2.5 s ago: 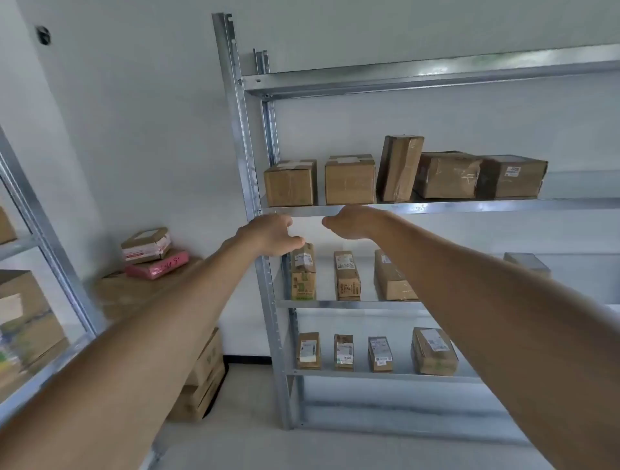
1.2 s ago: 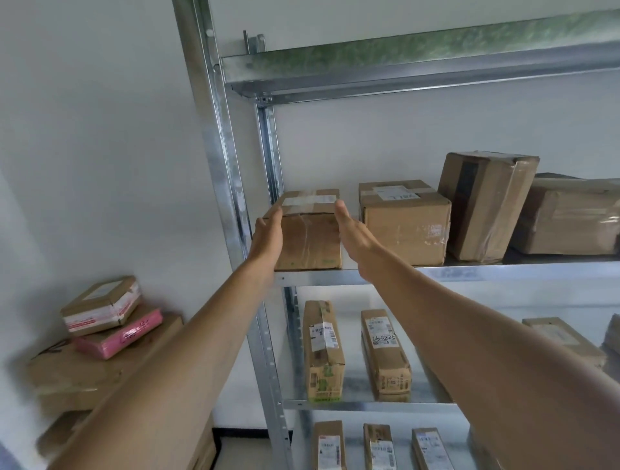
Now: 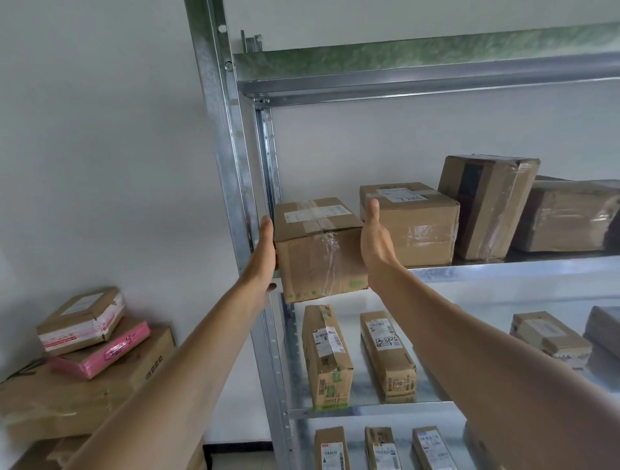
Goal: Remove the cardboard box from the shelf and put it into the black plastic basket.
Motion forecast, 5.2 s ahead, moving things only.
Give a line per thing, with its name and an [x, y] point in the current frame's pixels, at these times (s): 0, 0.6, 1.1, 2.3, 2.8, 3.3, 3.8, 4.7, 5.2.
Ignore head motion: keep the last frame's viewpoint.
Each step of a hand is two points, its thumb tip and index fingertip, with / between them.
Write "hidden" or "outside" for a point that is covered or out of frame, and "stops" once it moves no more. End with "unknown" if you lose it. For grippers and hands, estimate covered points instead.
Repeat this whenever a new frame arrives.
taped cardboard box with white barcode label: [320, 249] [322, 251] [321, 253] [372, 222] [540, 235] outside outside outside hidden
left hand: [266, 217]/[291, 239] [260, 220]/[286, 238] [266, 231]/[297, 238] [300, 215]/[332, 206] [448, 218]/[480, 212] outside outside outside outside
right hand: [375, 200]/[367, 213] [384, 204]/[350, 223] [369, 213]/[345, 227] [457, 209]/[416, 204] outside/[592, 232] outside unknown

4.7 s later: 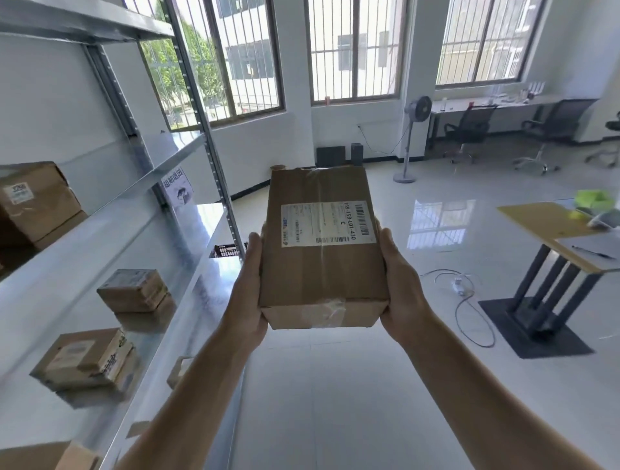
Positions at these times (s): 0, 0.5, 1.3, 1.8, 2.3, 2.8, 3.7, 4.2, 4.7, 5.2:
taped cardboard box with white barcode label: [323, 247] [349, 254] [340, 235] [318, 208] [325, 184] [324, 170] [296, 149] [304, 140] [299, 141] [284, 137]
left hand: [258, 240]/[295, 236] [292, 245]/[320, 241] [296, 226]/[317, 227] [282, 199]/[299, 202] [297, 176]/[309, 182] [299, 163]/[309, 169] [277, 143]/[284, 147] [288, 134]/[293, 138] [284, 135]/[289, 139] [271, 133]/[275, 136]
right hand: [387, 230]/[353, 229] [405, 238]/[377, 236] [382, 222]/[363, 222] [352, 197]/[338, 199] [351, 174]/[340, 176] [348, 161]/[337, 163] [314, 143]/[306, 145] [320, 134]/[313, 137] [313, 135]/[306, 138] [296, 131]/[291, 133]

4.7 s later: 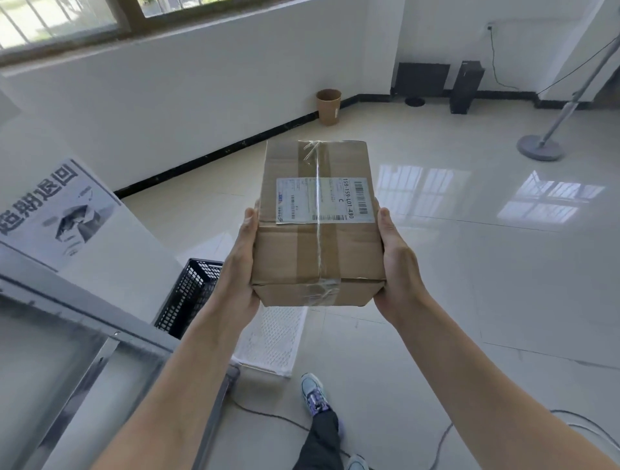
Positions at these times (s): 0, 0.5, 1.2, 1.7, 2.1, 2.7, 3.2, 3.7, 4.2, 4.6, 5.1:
taped cardboard box with white barcode label: [318, 224] [286, 152] [248, 127] [219, 137] [184, 149] [153, 164] [154, 192] [162, 241] [181, 289] [182, 309] [193, 323]
left hand: [254, 207]/[282, 206] [238, 141]/[259, 143] [205, 119]/[219, 122] [184, 139]/[193, 140] [147, 155]/[157, 154] [113, 174]/[130, 171] [126, 203]/[138, 202] [151, 251]/[142, 257] [174, 299]/[166, 304] [180, 319]/[169, 323] [196, 334]/[180, 336]
right hand: [382, 209]/[354, 203] [332, 134]/[314, 134] [280, 105]/[263, 112] [238, 107]/[226, 119] [201, 116]/[189, 130] [166, 131]/[157, 147] [160, 162]/[150, 172] [164, 221]/[155, 224] [181, 274]/[176, 273] [186, 298]/[181, 295] [204, 317]/[191, 315]

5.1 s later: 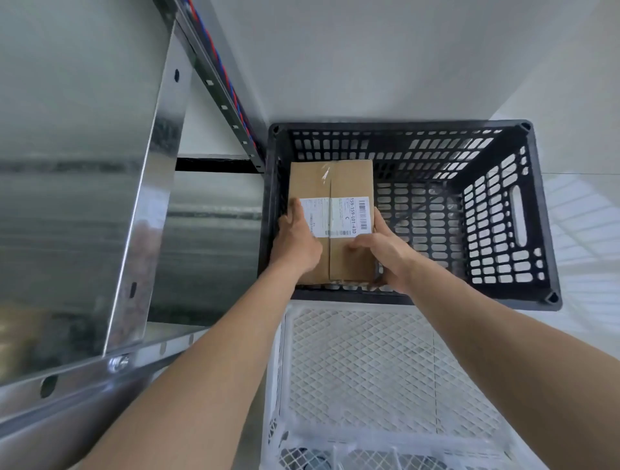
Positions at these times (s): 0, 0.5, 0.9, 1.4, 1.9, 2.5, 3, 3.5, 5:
left hand: [307, 240]/[297, 201] [315, 239]/[304, 200] [325, 246]/[321, 212] [340, 256]/[322, 213] [486, 68]/[373, 56] unknown
right hand: [352, 246]/[349, 209] [347, 247]/[344, 209] [341, 245]/[345, 210] [348, 244]/[346, 223] unknown

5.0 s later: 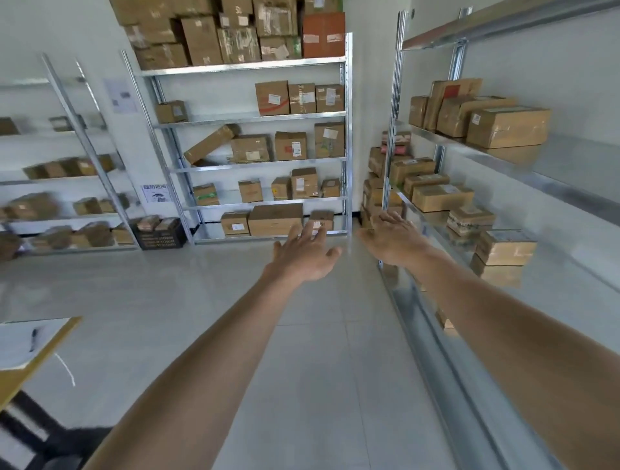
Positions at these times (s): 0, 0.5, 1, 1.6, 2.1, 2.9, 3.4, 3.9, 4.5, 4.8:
left hand: [337, 245]/[322, 224] [325, 223]/[312, 209] [308, 190]/[300, 180] [324, 170]/[318, 164] [334, 159]/[329, 154] [341, 141]/[341, 138] [363, 135]/[363, 132] [382, 125]/[385, 123] [391, 104]/[398, 104] [395, 99]/[404, 100]
right hand: [359, 225]/[371, 222] [342, 213]/[354, 203] [321, 182]/[334, 180] [333, 164]/[342, 160] [340, 156]/[347, 153] [345, 140]/[355, 137] [367, 132]/[376, 129] [385, 127]/[394, 125] [387, 110]/[397, 106] [391, 98]/[403, 93]

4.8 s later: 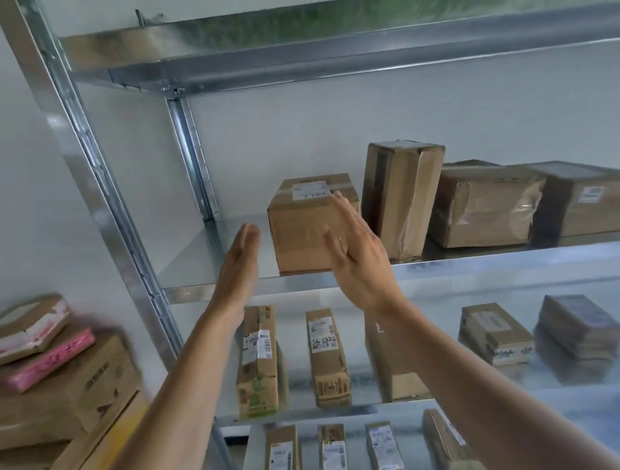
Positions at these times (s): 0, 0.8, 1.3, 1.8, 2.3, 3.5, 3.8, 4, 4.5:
cardboard box with label marked 7786: [310, 223] [315, 223] [312, 224] [299, 224] [339, 258] hidden hidden hidden hidden
left hand: [254, 225]/[246, 219] [260, 197]/[285, 206] [256, 203]/[292, 209] [229, 224]/[262, 216] [251, 295]/[299, 261] unknown
right hand: [321, 225]/[328, 195] [369, 193]/[346, 207] [363, 199]/[340, 214] [360, 211]/[336, 210] [439, 267]/[399, 248] unknown

